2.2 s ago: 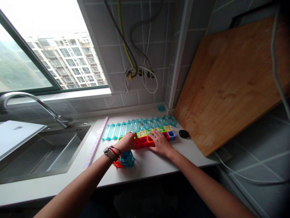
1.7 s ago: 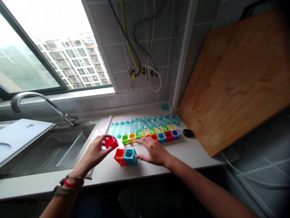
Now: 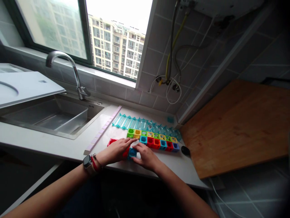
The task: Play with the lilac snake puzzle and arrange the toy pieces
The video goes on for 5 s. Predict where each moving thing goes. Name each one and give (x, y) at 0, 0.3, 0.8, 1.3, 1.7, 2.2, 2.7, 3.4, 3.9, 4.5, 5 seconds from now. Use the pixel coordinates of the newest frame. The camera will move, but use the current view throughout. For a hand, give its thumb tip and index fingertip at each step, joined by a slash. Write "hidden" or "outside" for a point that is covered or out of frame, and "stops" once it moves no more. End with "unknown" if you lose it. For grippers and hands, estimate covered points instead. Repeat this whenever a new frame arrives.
red hollow cube: (111, 142) (111, 142) hidden hidden hidden (123, 137) (123, 136) (116, 140) (121, 142) (122, 142) (127, 139)
blue hollow cube: (132, 153) (137, 157) stops
orange hollow cube: (126, 151) (124, 148) (122, 148) (135, 141) stops
orange hollow cube: hidden hidden (121, 156) (122, 151) (123, 145) (129, 138) (129, 137) (124, 139) (122, 135) (123, 133) hidden
left hand: (125, 155)/(138, 140) (128, 156)/(134, 133) (118, 155)/(124, 139) (119, 155)/(125, 142) (122, 148)/(126, 141) (128, 141)/(132, 134) (126, 140)/(129, 128) (122, 142)/(121, 141) (126, 147)/(121, 137) (119, 148)/(128, 137) (126, 143)/(130, 134)
right hand: (132, 159)/(130, 149) (137, 163)/(135, 152) (121, 154)/(121, 143) (135, 143)/(135, 136) (138, 141)/(138, 134) (138, 142)/(138, 134) (140, 142)/(137, 135) (138, 143)/(137, 135) stops

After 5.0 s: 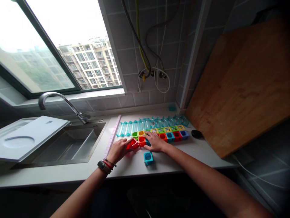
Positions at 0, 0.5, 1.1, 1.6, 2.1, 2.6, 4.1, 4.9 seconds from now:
multicolored cube block assembly: (161, 134) (161, 134) (161, 134) (161, 134) (161, 134) (161, 134) (156, 140) (159, 145)
red hollow cube: (133, 145) (135, 141) (135, 143) (135, 143) (135, 143) (135, 143) (128, 151) (128, 157)
blue hollow cube: (148, 142) (148, 142) (148, 142) (148, 142) (148, 142) (148, 142) (145, 148) (147, 154)
blue hollow cube: (148, 158) (148, 158) (166, 153) (186, 140) (186, 140) (186, 141) (187, 147) (188, 151)
orange hollow cube: (141, 141) (141, 141) (141, 141) (141, 141) (141, 141) (141, 141) (136, 150) (137, 155)
orange hollow cube: hidden hidden (131, 151) (134, 153) (138, 154) (133, 153) (130, 160) (130, 160)
left hand: (133, 149)/(134, 140) (134, 145)/(134, 137) (134, 149)/(135, 145) (130, 150)/(135, 143) (142, 161)/(148, 153) (133, 155)/(131, 149) (130, 148)/(123, 142) (134, 157)/(130, 144)
right hand: (144, 147)/(141, 137) (144, 146)/(142, 136) (167, 157)/(162, 148) (187, 144)/(183, 131) (185, 145)/(184, 133) (185, 145)/(184, 133) (193, 138)/(191, 133) (188, 147)/(186, 135)

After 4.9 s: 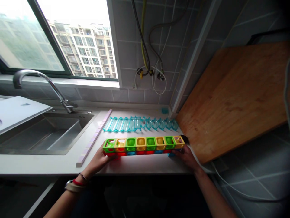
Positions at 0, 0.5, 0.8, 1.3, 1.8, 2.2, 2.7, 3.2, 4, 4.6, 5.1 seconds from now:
lilac snake puzzle: (96, 136) (96, 136) (96, 136) (96, 136) (96, 136) (96, 135) (89, 132) (111, 150) (113, 147) (111, 148) (108, 149)
multicolored cube block assembly: (145, 145) (143, 143) (141, 125) (138, 104) stops
red hollow cube: (111, 154) (111, 152) (111, 131) (120, 108) stops
blue hollow cube: (131, 153) (130, 151) (128, 131) (130, 108) stops
blue hollow cube: (172, 155) (171, 153) (166, 135) (155, 111) (155, 113) stops
orange hollow cube: (121, 154) (121, 152) (120, 131) (125, 108) stops
orange hollow cube: (112, 158) (114, 156) (113, 136) (121, 112) stops
left hand: (118, 155)/(115, 141) (114, 152)/(115, 141) (114, 132)/(115, 123) (122, 107)/(123, 102) (121, 110)/(118, 102) (111, 115)/(105, 117) (104, 114)/(101, 119) (148, 164)/(146, 156) (144, 145)/(142, 142) (140, 140)/(141, 139) (137, 141)/(137, 134)
right hand: (173, 151)/(173, 139) (175, 150)/(172, 139) (168, 132)/(168, 125) (156, 108)/(156, 104) (157, 109)/(158, 104) (161, 122)/(160, 122) (153, 140)/(152, 142) (161, 141)/(153, 145) (158, 141)/(153, 146) (141, 134)/(144, 140) (140, 138)/(138, 137)

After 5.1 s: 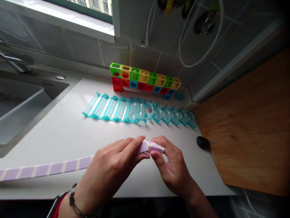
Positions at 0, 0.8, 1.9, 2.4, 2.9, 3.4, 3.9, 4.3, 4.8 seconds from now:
lilac snake puzzle: (84, 163) (147, 149) (139, 157) (137, 149) (138, 145) (145, 150) (149, 149) (150, 154) (147, 149)
left hand: (145, 158)/(147, 142) (145, 159)/(149, 142) (146, 161)/(149, 158) (146, 155)/(146, 154) (144, 150)/(146, 143) (149, 158)/(148, 146) (154, 163)/(150, 164) (151, 158)/(146, 167) (146, 156)/(146, 149)
right hand: (152, 154)/(149, 150) (150, 156)/(156, 151) (158, 173)/(150, 177) (139, 165)/(153, 175) (146, 159)/(144, 161) (156, 155)/(155, 155) (155, 161)/(157, 156) (156, 161)/(153, 155) (161, 156)/(156, 134)

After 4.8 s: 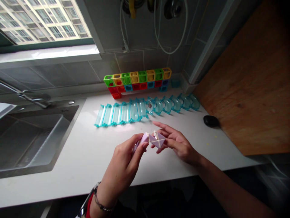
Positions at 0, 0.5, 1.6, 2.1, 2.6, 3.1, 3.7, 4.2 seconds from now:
lilac snake puzzle: (152, 139) (152, 141) (150, 145) (153, 142) (144, 147) (149, 145) (169, 161) (166, 145)
left hand: (147, 144)/(149, 139) (151, 147)/(151, 139) (154, 155)/(150, 139) (153, 150)/(153, 144) (148, 149)/(148, 146) (152, 150)/(154, 139) (172, 155)/(171, 161) (170, 149)/(172, 167)
right hand: (162, 141)/(154, 124) (155, 150)/(152, 141) (156, 152)/(150, 132) (162, 145)/(155, 137) (153, 147)/(153, 141) (157, 144)/(158, 138) (173, 137)/(164, 134) (168, 135)/(163, 140)

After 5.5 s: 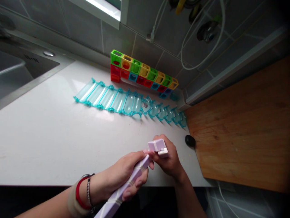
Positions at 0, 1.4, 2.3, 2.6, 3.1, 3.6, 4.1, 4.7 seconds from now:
lilac snake puzzle: (137, 172) (100, 151) (95, 153) (91, 151) (83, 141) (72, 143) (77, 135) (79, 149)
left hand: (147, 150)/(156, 166) (147, 150)/(144, 149) (140, 141)/(135, 145) (139, 138)/(136, 143) (138, 133)/(136, 141) (135, 130)/(132, 139) (141, 134)/(133, 140) (141, 133)/(134, 138)
right hand: (148, 156)/(156, 151) (151, 137)/(150, 150) (160, 137)/(159, 136) (176, 98)/(175, 98) (177, 97)/(176, 99) (161, 119)/(161, 116) (146, 129)/(142, 138) (135, 142)/(143, 133)

